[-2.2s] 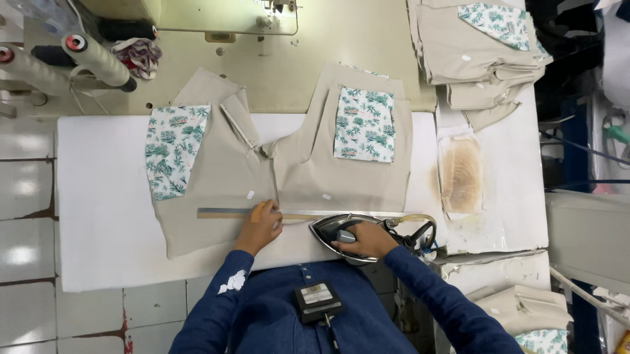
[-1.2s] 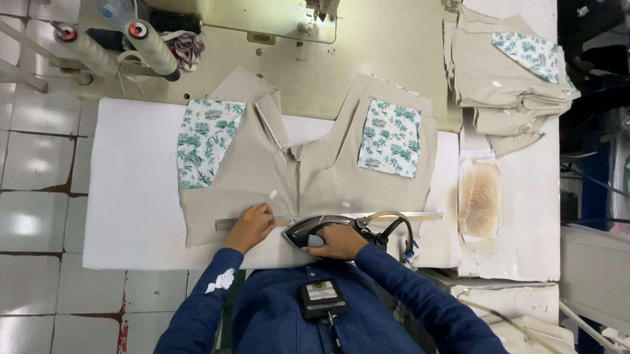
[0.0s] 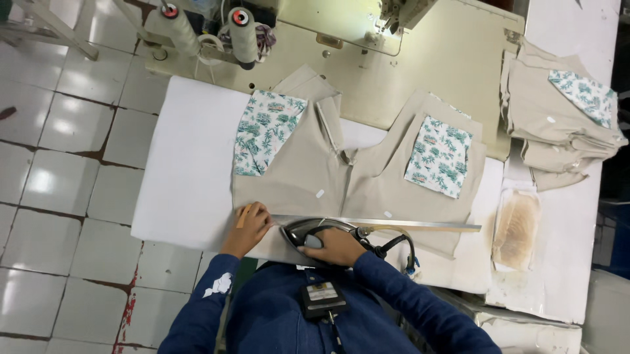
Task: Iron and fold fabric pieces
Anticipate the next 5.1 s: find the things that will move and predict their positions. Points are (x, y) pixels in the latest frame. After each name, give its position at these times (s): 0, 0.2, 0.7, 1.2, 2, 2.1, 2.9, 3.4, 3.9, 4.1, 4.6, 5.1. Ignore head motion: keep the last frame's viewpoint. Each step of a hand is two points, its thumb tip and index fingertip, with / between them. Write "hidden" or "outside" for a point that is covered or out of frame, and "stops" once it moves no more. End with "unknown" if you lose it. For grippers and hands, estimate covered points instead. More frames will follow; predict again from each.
black and steel steam iron: (322, 241) (307, 238) (294, 236) (303, 239) (307, 237) (308, 237) (250, 226) (224, 229) (420, 259) (491, 280) (531, 229) (531, 229)
long metal ruler: (364, 223) (364, 223) (369, 225) (372, 224) (331, 220) (331, 221) (335, 219) (335, 219) (340, 223) (355, 221) (388, 220) (385, 148)
left hand: (274, 228)/(267, 230) (270, 224)/(263, 230) (237, 226)/(232, 229) (272, 222)/(271, 221) (230, 228)/(229, 221) (239, 237)/(234, 222) (188, 214)/(196, 205) (150, 250)/(159, 239) (329, 219)/(333, 213) (341, 228)/(337, 229) (326, 221)/(334, 217) (312, 98)/(310, 91)
right hand: (296, 254)/(314, 251) (284, 252)/(301, 251) (272, 251)/(290, 249) (280, 251)/(298, 248) (283, 249)/(302, 246) (283, 249)/(302, 246) (229, 246)/(251, 239) (190, 252)/(220, 249) (400, 246)/(402, 256) (483, 257)/(481, 279) (534, 209)/(561, 200) (445, 143)/(445, 136)

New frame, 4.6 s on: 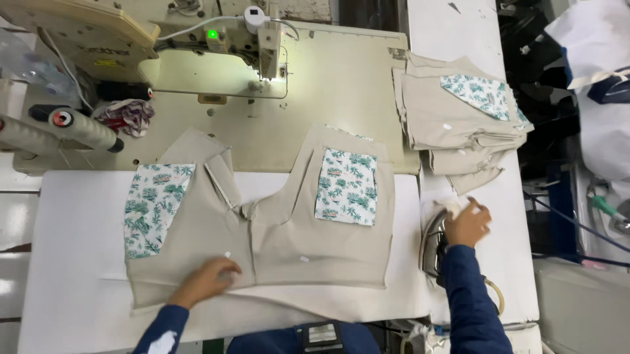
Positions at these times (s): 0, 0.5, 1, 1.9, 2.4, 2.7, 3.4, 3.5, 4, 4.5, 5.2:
black and steel steam iron: (438, 244) (438, 244) (438, 244) (438, 244) (446, 245) (444, 276) (387, 234) (389, 256) (473, 259) stops
long metal ruler: (246, 295) (197, 235) stops
beige shorts piece with floral pockets: (254, 224) (259, 218) (259, 208) (278, 230) (295, 231) (292, 231) (290, 229) (289, 231) (296, 231) (277, 235) (291, 250)
left hand: (235, 284)/(244, 278) (197, 162)/(198, 153) (185, 158)/(185, 152) (276, 298)/(282, 305) (248, 280)/(248, 272) (243, 282)/(216, 277) (233, 275)/(233, 287) (233, 279)/(234, 288) (239, 276)/(239, 276) (246, 284)/(245, 277) (259, 296)/(263, 282)
right hand: (451, 217)/(471, 204) (350, 171)/(351, 163) (363, 179)/(364, 173) (296, 303)/(305, 276) (445, 233)/(484, 236) (437, 255)/(451, 275) (373, 218)/(384, 228) (381, 250)/(389, 255) (395, 229)/(424, 213) (253, 293)/(276, 259) (330, 291)/(354, 293)

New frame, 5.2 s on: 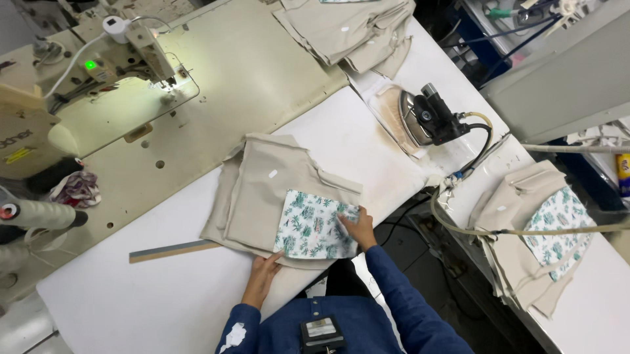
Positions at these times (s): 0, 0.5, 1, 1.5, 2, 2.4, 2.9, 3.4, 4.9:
beige shorts piece with floral pockets: (283, 205) (302, 193) (280, 190) (295, 188) (589, 316) (613, 248) (558, 172) hidden hidden
stack of beige shorts pieces: (346, 28) (346, 28) (346, 28) (346, 28) (346, 28) (346, 28) (346, 28) (346, 21) (366, 64)
left hand: (285, 257)/(282, 247) (329, 204)/(319, 204) (278, 253)/(242, 218) (235, 252)/(219, 231) (262, 217)/(261, 205) (308, 188)/(314, 175) (342, 153)/(337, 144) (341, 160)/(333, 156) (303, 172)/(303, 167)
right hand: (338, 217)/(360, 209) (351, 194)/(339, 199) (335, 217)/(337, 212) (326, 200)/(326, 194) outside outside (381, 141)/(375, 132) (360, 7)/(374, 19) (399, 51)/(386, 44)

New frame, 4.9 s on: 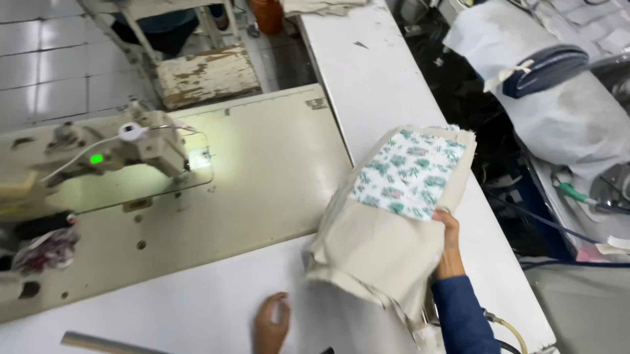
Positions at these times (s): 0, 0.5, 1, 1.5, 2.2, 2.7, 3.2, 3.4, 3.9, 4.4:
long metal ruler: (108, 345) (108, 345) (108, 345) (108, 345) (108, 345) (108, 345) (108, 345) (108, 345) (108, 345) outside
stack of beige shorts pieces: (394, 216) (295, 288) outside outside outside stops
beige shorts piece with floral pockets: hidden hidden hidden outside outside (244, 336) (183, 293) (214, 317) (223, 325) (230, 327)
left hand: (284, 308)/(286, 301) outside outside outside outside outside outside outside outside outside
right hand: (433, 222)/(422, 205) (267, 328)/(273, 288) outside outside outside (383, 294)/(380, 287) (394, 302)/(397, 287) (354, 337)/(370, 348) (366, 345)/(375, 330) outside

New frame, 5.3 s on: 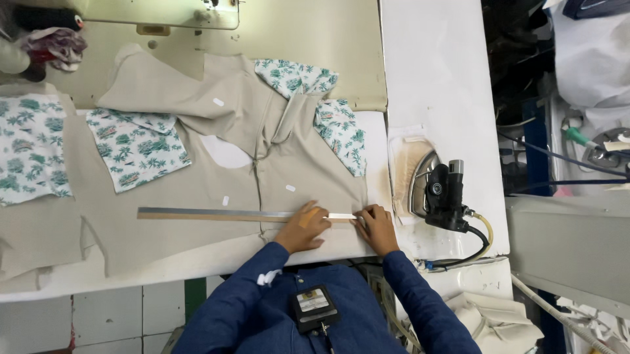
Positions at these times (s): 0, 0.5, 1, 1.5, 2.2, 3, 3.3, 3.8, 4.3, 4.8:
black and steel steam iron: (439, 193) (439, 193) (436, 190) (411, 230) (337, 241) (314, 242) (287, 240) (270, 239) (238, 242) (204, 249)
long metal ruler: (251, 215) (254, 220) (261, 223) (259, 219) (262, 218) (268, 220) (268, 217) (267, 218) (264, 217) (260, 219)
left hand: (324, 247)/(329, 231) (343, 228)/(347, 228) (341, 229)/(346, 230) (343, 226)/(345, 228) (290, 230)/(283, 229) (266, 231)/(263, 233) (265, 222)/(262, 223) (232, 238)/(225, 238) (196, 249)/(190, 249) (172, 256)/(164, 258)
right hand: (354, 227)/(356, 219) (356, 227)/(359, 218) (443, 168)/(466, 169) (402, 227)/(409, 235) (319, 258)/(334, 251) (291, 253)/(306, 250) (267, 257)/(287, 249) (251, 260)/(271, 250) (219, 265)/(240, 255) (184, 275)/(208, 263)

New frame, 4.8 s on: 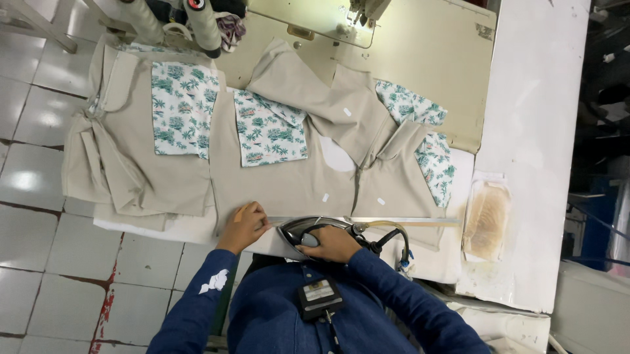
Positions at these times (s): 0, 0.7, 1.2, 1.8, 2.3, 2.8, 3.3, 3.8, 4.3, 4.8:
black and steel steam iron: (319, 238) (289, 236) (272, 234) (256, 235) (234, 234) (419, 270) (497, 247) (497, 234) stops
long metal ruler: (349, 221) (351, 220) (351, 220) (351, 220) (351, 220) (352, 221) (367, 215) (349, 245) stops
left hand: (271, 233)/(264, 232) (226, 229)/(222, 233) (222, 229)/(219, 233) (148, 273)/(141, 264) (152, 236)/(150, 225) (325, 213)/(324, 213) (359, 221)/(356, 211) (336, 254)/(330, 245) (322, 219)/(332, 184) (326, 222)/(331, 184)
right hand: (298, 255)/(311, 250) (266, 247)/(281, 241) (256, 257)/(270, 241) (234, 258)/(253, 244) (200, 261)/(226, 247) (424, 252)/(418, 269) (518, 224)/(502, 242) (378, 197)/(378, 193) (328, 201)/(328, 197) (327, 203)/(329, 201)

